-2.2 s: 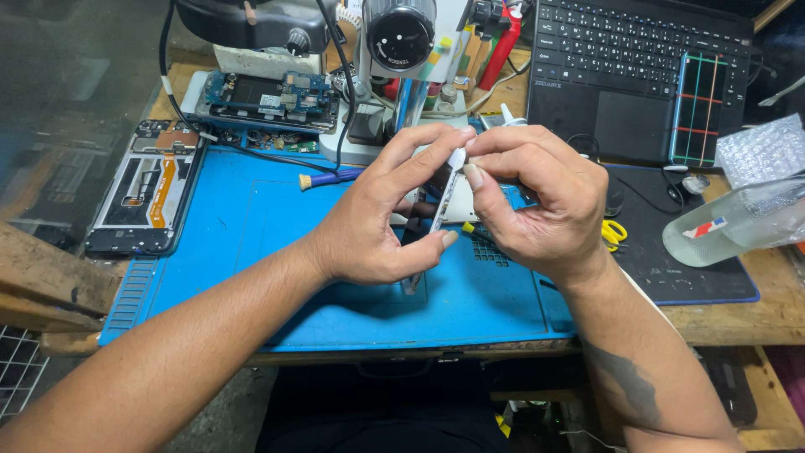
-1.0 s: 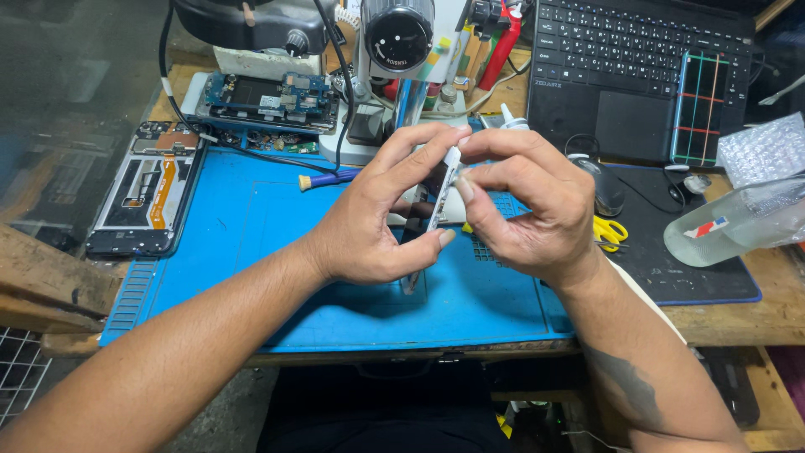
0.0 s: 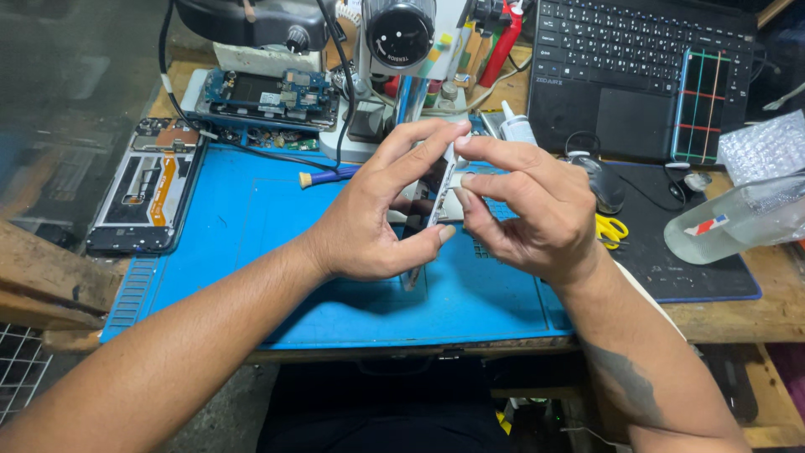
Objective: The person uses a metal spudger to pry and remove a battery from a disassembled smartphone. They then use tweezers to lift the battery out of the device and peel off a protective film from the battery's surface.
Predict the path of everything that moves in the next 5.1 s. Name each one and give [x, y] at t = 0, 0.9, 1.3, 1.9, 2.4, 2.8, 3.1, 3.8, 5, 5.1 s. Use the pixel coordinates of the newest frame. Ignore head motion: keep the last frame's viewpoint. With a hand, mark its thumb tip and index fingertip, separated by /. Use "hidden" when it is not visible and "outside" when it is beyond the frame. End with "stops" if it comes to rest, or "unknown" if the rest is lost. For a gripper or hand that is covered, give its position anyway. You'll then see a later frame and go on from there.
opened white smartphone with yellow-edged battery: [434, 201] [427, 199] [415, 189] [418, 191] [420, 194] [416, 201] [412, 201] [414, 204] stops
left hand: [439, 235]/[464, 129] [441, 235]/[461, 121] [433, 268]/[437, 109] [436, 268]/[439, 109] [438, 271]/[438, 110] [425, 187]/[430, 116] [420, 180]/[425, 115] [425, 189]/[429, 117] [425, 187]/[437, 117] [424, 187]/[436, 120]
right hand: [459, 186]/[472, 179] [480, 142]/[497, 139] [451, 200]/[456, 195] [440, 200]/[446, 197] [441, 219]/[448, 214] [445, 220]/[452, 212] [432, 235]/[441, 227] [435, 220]/[447, 219] [452, 197]/[457, 198] [433, 240]/[440, 237]

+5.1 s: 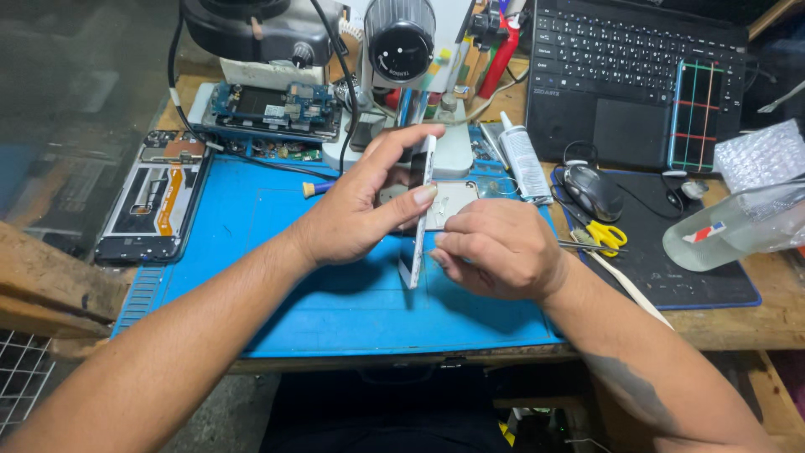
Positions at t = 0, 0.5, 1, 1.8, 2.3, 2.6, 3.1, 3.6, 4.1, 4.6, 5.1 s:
opened white smartphone with yellow-edged battery: [419, 214] [412, 205] [417, 209] [419, 224] [376, 270] [379, 283] [379, 283] [379, 283] [379, 283] [374, 281] [398, 277]
curved metal tweezers: [580, 245] [580, 245] [580, 245] [580, 245] [580, 245] [580, 245] [580, 245] [562, 223] [582, 221] [612, 201] [545, 205]
black phone speaker module: hidden hidden hidden [416, 276] [432, 296] [437, 294] [437, 294] [437, 294] [437, 294] [430, 287] [460, 270]
left hand: [428, 192]/[440, 128] [416, 187]/[429, 128] [417, 228]/[437, 181] [415, 213]/[415, 182] [359, 285]/[313, 187] [345, 317]/[309, 240] [310, 440]/[296, 405] [364, 426]/[372, 348] [372, 308]/[343, 222] [381, 329]/[386, 246] [427, 250]/[407, 213]
right hand: [437, 244]/[444, 241] [444, 227]/[453, 221] [599, 122]/[609, 126] [514, 167]/[531, 156] [539, 141]/[552, 136] [546, 142]/[557, 139] [582, 226]/[586, 216] [579, 242]/[583, 230] [577, 238]/[580, 228] [588, 216]/[587, 190] [526, 218]/[518, 198]

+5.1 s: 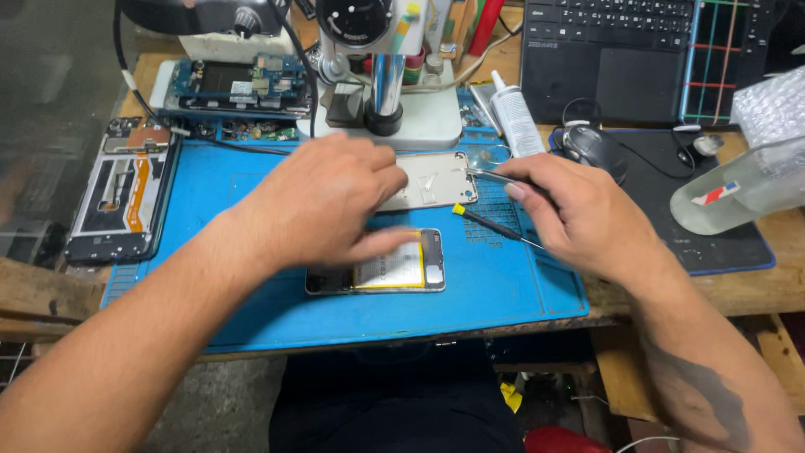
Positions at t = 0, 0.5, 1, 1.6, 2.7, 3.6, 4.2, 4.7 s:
opened white smartphone with yellow-edged battery: [375, 264] [375, 264] [381, 258] [379, 265] [385, 265] [396, 264] stops
curved metal tweezers: [516, 182] [473, 213] [475, 211] [475, 213] [473, 216] [459, 249] stops
black phone speaker module: [433, 259] [433, 259] [433, 259] [433, 259] [433, 259] [433, 259] [429, 276] [427, 272]
left hand: [406, 235]/[384, 197] [400, 277]/[391, 220] [397, 306]/[386, 237] [395, 238]/[387, 201] [400, 304]/[394, 241] [394, 306]/[411, 247] [397, 308]/[420, 249] [395, 308]/[411, 251]
right hand: [512, 194]/[502, 174] [472, 221]/[464, 207] [476, 225]/[474, 212] [474, 229]/[475, 211] [470, 235]/[473, 215] [461, 291]/[446, 247] [453, 294]/[443, 253] [459, 290]/[445, 257]

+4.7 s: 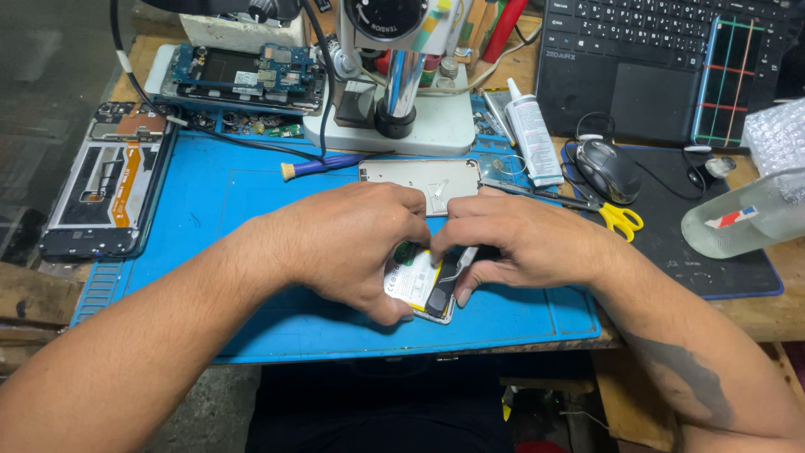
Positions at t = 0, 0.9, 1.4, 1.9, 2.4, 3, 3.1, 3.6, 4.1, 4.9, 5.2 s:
opened white smartphone with yellow-edged battery: [402, 273] [397, 275] [397, 268] [393, 271] [419, 283] [419, 283] [419, 283] [419, 283] [419, 283] [413, 271] [382, 282]
curved metal tweezers: [468, 255] [510, 286] [518, 288] [520, 279] [516, 267] [507, 257] [506, 257] [491, 267] [505, 271] [492, 256] [549, 174]
black phone speaker module: [443, 288] [460, 309] [462, 311] [453, 300] [457, 289] [461, 299] [460, 298] [455, 298] [461, 274] [463, 296] [509, 227]
left hand: [397, 318]/[415, 258] [401, 322]/[407, 245] [401, 315]/[408, 226] [397, 314]/[401, 236] [435, 325]/[425, 290] [433, 310]/[430, 294] [435, 314]/[433, 297] [435, 300]/[433, 291] [441, 296]/[423, 287] [440, 286]/[426, 273] [424, 246]/[423, 222]
right hand: [464, 302]/[451, 265] [486, 308]/[483, 288] [499, 312]/[490, 297] [489, 304]/[470, 272] [485, 289]/[499, 255] [486, 292]/[495, 246] [485, 290]/[495, 244] [485, 284]/[483, 238] [469, 293]/[463, 265] [484, 280]/[465, 254] [504, 206]/[492, 191]

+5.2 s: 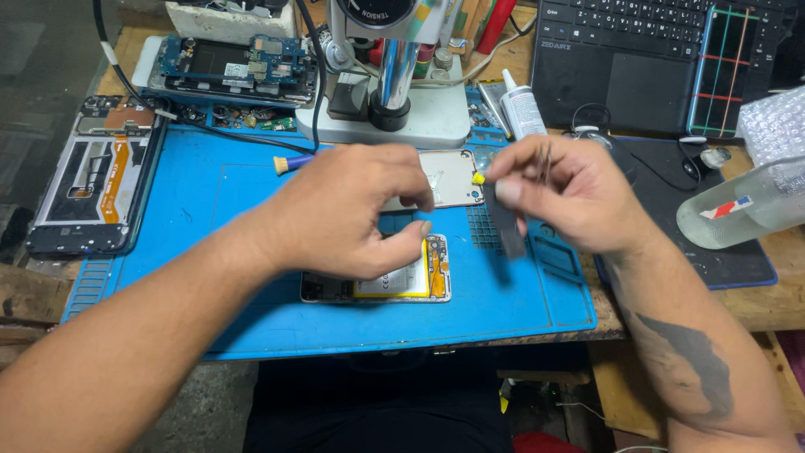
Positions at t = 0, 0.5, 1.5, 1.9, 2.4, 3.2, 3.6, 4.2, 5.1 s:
opened white smartphone with yellow-edged battery: [376, 277] [385, 268] [450, 160] [388, 223] [392, 256] [401, 263] stops
curved metal tweezers: [545, 166] [491, 185] [524, 162] [540, 151] [477, 225] [452, 287] [446, 296] [446, 304] [444, 303]
black phone speaker module: [503, 220] [478, 215] [472, 203] stops
left hand: [418, 240]/[417, 215] [378, 321]/[370, 241] [435, 181]/[426, 184] [393, 187]/[411, 186] [380, 326]/[406, 222] [383, 313]/[400, 235] [388, 315]/[400, 240] stops
right hand: [500, 199]/[488, 184] [482, 190]/[477, 166] [491, 196]/[493, 186] [538, 158]/[524, 167] [474, 243]/[473, 223] [441, 300]/[423, 262] [431, 299]/[419, 269] [423, 294]/[414, 273] [422, 308]/[420, 279]

